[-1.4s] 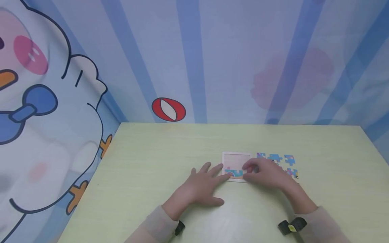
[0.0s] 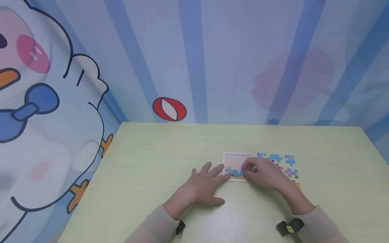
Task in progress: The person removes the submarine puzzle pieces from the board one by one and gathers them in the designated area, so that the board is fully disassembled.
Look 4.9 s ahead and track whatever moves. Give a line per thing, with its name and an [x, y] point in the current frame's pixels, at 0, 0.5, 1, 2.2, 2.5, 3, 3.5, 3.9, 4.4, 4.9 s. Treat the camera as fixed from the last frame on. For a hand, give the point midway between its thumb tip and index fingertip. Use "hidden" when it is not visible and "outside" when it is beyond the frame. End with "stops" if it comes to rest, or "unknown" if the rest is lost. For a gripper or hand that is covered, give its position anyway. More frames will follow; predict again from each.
blue puzzle piece with orange edge: [239, 174] [239, 175] [254, 174] [279, 184] [278, 185] [278, 185] hidden hidden hidden hidden
right hand: [239, 168] [240, 167] [253, 167] [276, 175] [274, 172] [256, 165] [234, 167] [228, 168] [228, 166] [231, 164]

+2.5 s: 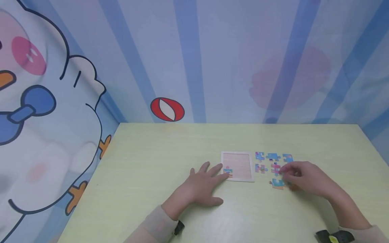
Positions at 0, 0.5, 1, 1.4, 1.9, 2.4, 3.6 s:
right hand: [273, 171] [255, 165] [233, 166] [226, 167] [227, 166] [230, 164] unknown

